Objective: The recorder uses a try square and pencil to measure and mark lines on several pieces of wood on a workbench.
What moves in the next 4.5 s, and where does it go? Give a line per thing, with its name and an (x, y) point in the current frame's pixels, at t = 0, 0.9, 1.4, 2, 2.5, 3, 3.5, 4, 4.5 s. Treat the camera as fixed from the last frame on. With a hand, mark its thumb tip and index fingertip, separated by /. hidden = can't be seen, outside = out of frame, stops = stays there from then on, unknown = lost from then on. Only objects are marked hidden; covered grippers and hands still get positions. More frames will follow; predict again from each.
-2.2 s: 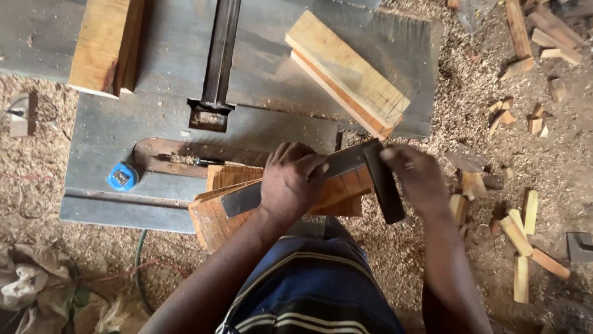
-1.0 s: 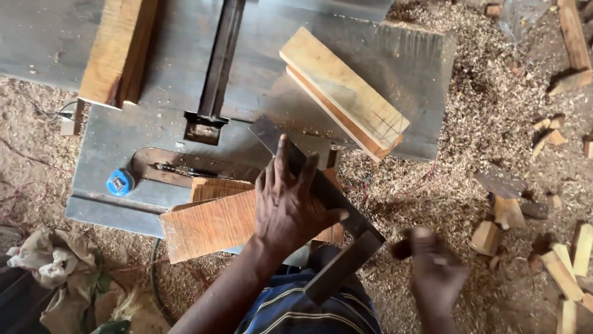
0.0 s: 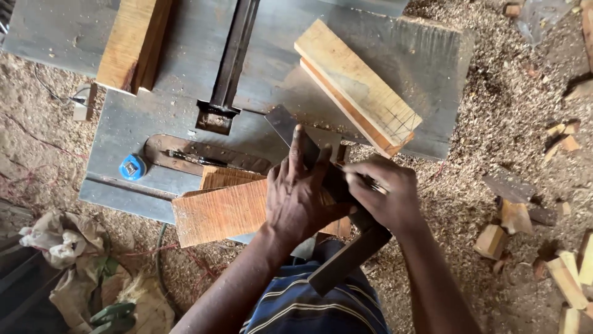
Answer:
dark metal try square: (339, 186) (387, 206) (313, 162) (337, 198) (340, 185) (343, 187) stops
pencil: (366, 181) hidden hidden hidden (384, 198) (381, 193) (383, 194) (376, 200) (381, 165)
reddish-brown wooden board: (259, 206) (276, 208) (276, 208) (294, 202) (292, 192) (288, 191) stops
left hand: (352, 212)/(329, 145) (329, 232)/(335, 196) (309, 149)/(295, 118) (338, 184)/(328, 144) (343, 176)/(341, 131) (347, 177)/(339, 134) (343, 175)/(336, 139) (343, 175)/(334, 138) (345, 169)/(338, 133)
right hand: (357, 183)/(353, 177) outside unknown

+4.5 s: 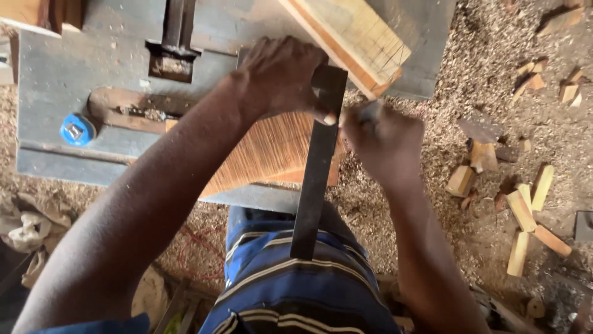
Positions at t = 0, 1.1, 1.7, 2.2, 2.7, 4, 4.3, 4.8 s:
dark metal try square: (323, 141) (176, 190) (283, 152) (284, 146) (321, 181) (331, 171) (331, 175) (387, 121)
pencil: (363, 115) hidden hidden hidden hidden (364, 182) (376, 222) hidden
reddish-brown wooden board: (255, 153) (348, 8) (364, 8) stops
two-tone orange wooden board: hidden (268, 168) (268, 168) (268, 168) (268, 168) (259, 178) (259, 180) (220, 250)
left hand: (321, 122)/(311, 79) (119, 166)/(108, 159) (249, 93)/(246, 74) (262, 96)/(253, 76) (318, 156)/(296, 126) (334, 155)/(302, 124) (332, 152)/(299, 117) (434, 247)/(398, 155)
right hand: (352, 117)/(353, 130) (351, 53)/(374, 16) unknown

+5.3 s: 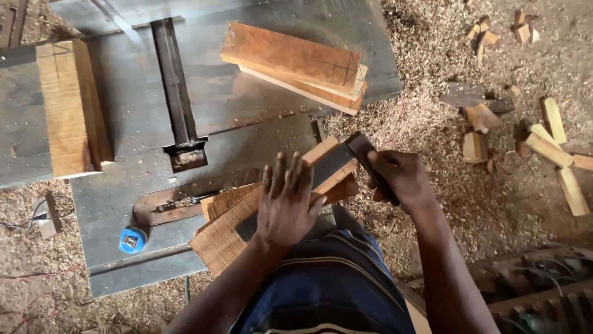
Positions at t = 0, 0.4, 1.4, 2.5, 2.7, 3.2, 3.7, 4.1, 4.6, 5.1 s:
dark metal try square: (334, 163) (333, 167) (331, 166) (336, 167) (338, 169) (324, 152) (324, 152) (323, 150) (323, 150) (325, 157)
pencil: hidden hidden (360, 136) (398, 171) (405, 177) (394, 159) (393, 157) (382, 159) (335, 190) (378, 140)
two-tone orange wooden board: (271, 206) (269, 201) (273, 196) (274, 198) (274, 198) (276, 196) (277, 194) (276, 193) (276, 195) (279, 205)
left hand: (325, 195)/(305, 161) (325, 192)/(305, 171) (324, 186)/(310, 166) (329, 194)/(311, 172) (328, 192)/(310, 172) (301, 164)/(301, 156) (299, 162)/(300, 155) (300, 161)/(301, 155) (299, 159)/(299, 156) (300, 164)/(299, 159)
right hand: (373, 154)/(369, 167) (376, 160)/(370, 172) (352, 130)/(355, 140) (414, 141)/(408, 140) (392, 170)/(386, 165) (377, 150)/(374, 146) (377, 145)/(375, 143) (372, 155)/(372, 157) (332, 179)/(331, 177) (363, 140)/(359, 142)

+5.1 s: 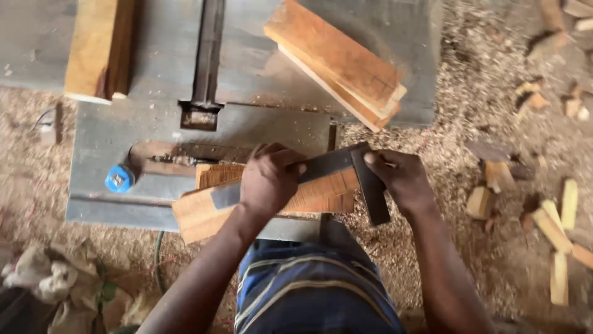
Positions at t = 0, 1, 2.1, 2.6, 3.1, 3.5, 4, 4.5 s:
dark metal try square: (329, 164) (357, 186) (346, 169) (341, 169) (341, 164) (340, 169) (375, 184) (310, 169)
pencil: (389, 164) hidden (382, 177) (380, 175) (381, 169) (418, 186) (408, 243) (382, 222)
left hand: (301, 163)/(302, 158) (354, 183)/(322, 128) (354, 180)/(324, 124) (354, 180)/(321, 126) (351, 181)/(322, 124) (348, 185)/(323, 121) (362, 258)/(365, 203) (314, 152)/(308, 115)
right hand: (374, 159)/(368, 159) (384, 213)/(374, 215) (371, 173)/(368, 169) (358, 168)/(355, 163) (356, 166)/(353, 163) (391, 190)/(387, 186) (382, 236)/(375, 223) (376, 207)/(372, 199)

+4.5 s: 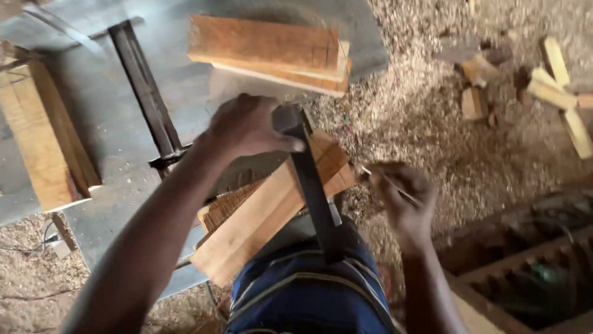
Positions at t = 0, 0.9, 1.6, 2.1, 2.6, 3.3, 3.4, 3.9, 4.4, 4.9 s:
dark metal try square: (306, 169) (320, 166) (321, 171) (313, 172) (152, 235) (189, 272) (215, 246) (314, 187) (323, 182) (321, 178)
pencil: (394, 187) (353, 158) (354, 188) (391, 209) (257, 180) (255, 46) (278, 72) (410, 224) (361, 204) (347, 184)
two-tone orange wooden board: (269, 209) (265, 212) (263, 214) (265, 215) (301, 183) (224, 49) (222, 48) (246, 37) stops
orange saw-marked wooden board: hidden hidden hidden hidden (232, 245) (232, 245) (232, 245) (255, 218) (265, 214) (266, 212)
left hand: (301, 152)/(279, 119) (323, 152)/(297, 104) (322, 153)/(301, 102) (302, 145)/(291, 115) (83, 227)/(83, 230) (135, 287)/(132, 275) (162, 250)/(160, 237) (297, 172)/(281, 141) (307, 168)/(288, 150) (309, 166)/(283, 154)
right hand: (382, 176)/(374, 170) (342, 150)/(341, 150) (345, 172)/(343, 171) (371, 202)/(369, 201) (289, 216)/(249, 178) (260, 86)/(252, 23) (271, 81)/(269, 46) (403, 218)/(400, 213) (356, 204)/(355, 197) (340, 183)/(342, 177)

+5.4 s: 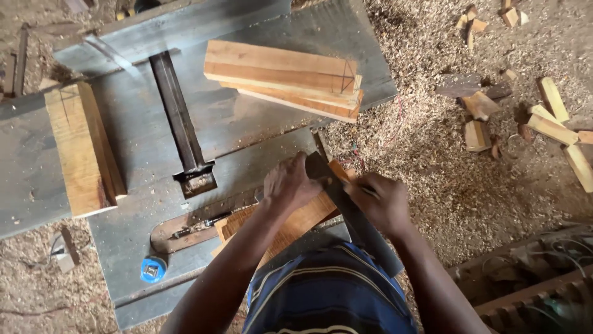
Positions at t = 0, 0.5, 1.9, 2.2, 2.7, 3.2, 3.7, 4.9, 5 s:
dark metal try square: (339, 196) (335, 142) (345, 189) (345, 190) (346, 191) (345, 192) (351, 196) (339, 175) (339, 175)
pencil: (364, 188) (459, 185) (397, 188) (380, 172) (372, 165) (411, 150) (413, 199) (415, 174) (418, 177)
orange saw-marked wooden board: (287, 221) (297, 217) (293, 214) (292, 215) (291, 214) (289, 217) (293, 217) (296, 213) (296, 212)
left hand: (333, 181)/(306, 166) (321, 149)/(304, 144) (336, 215)/(319, 197) (336, 215)/(320, 196) (337, 211)/(323, 201) (334, 210)/(321, 198) (336, 212)/(321, 204) (318, 187)/(318, 184) (318, 188)/(318, 184)
right hand: (356, 187)/(357, 185) (437, 180)/(431, 168) (385, 180)/(384, 174) (390, 164)/(375, 160) (362, 164)/(364, 165) (397, 146)/(398, 147) (398, 193)/(397, 186) (400, 163)/(394, 163) (400, 161)/(396, 159)

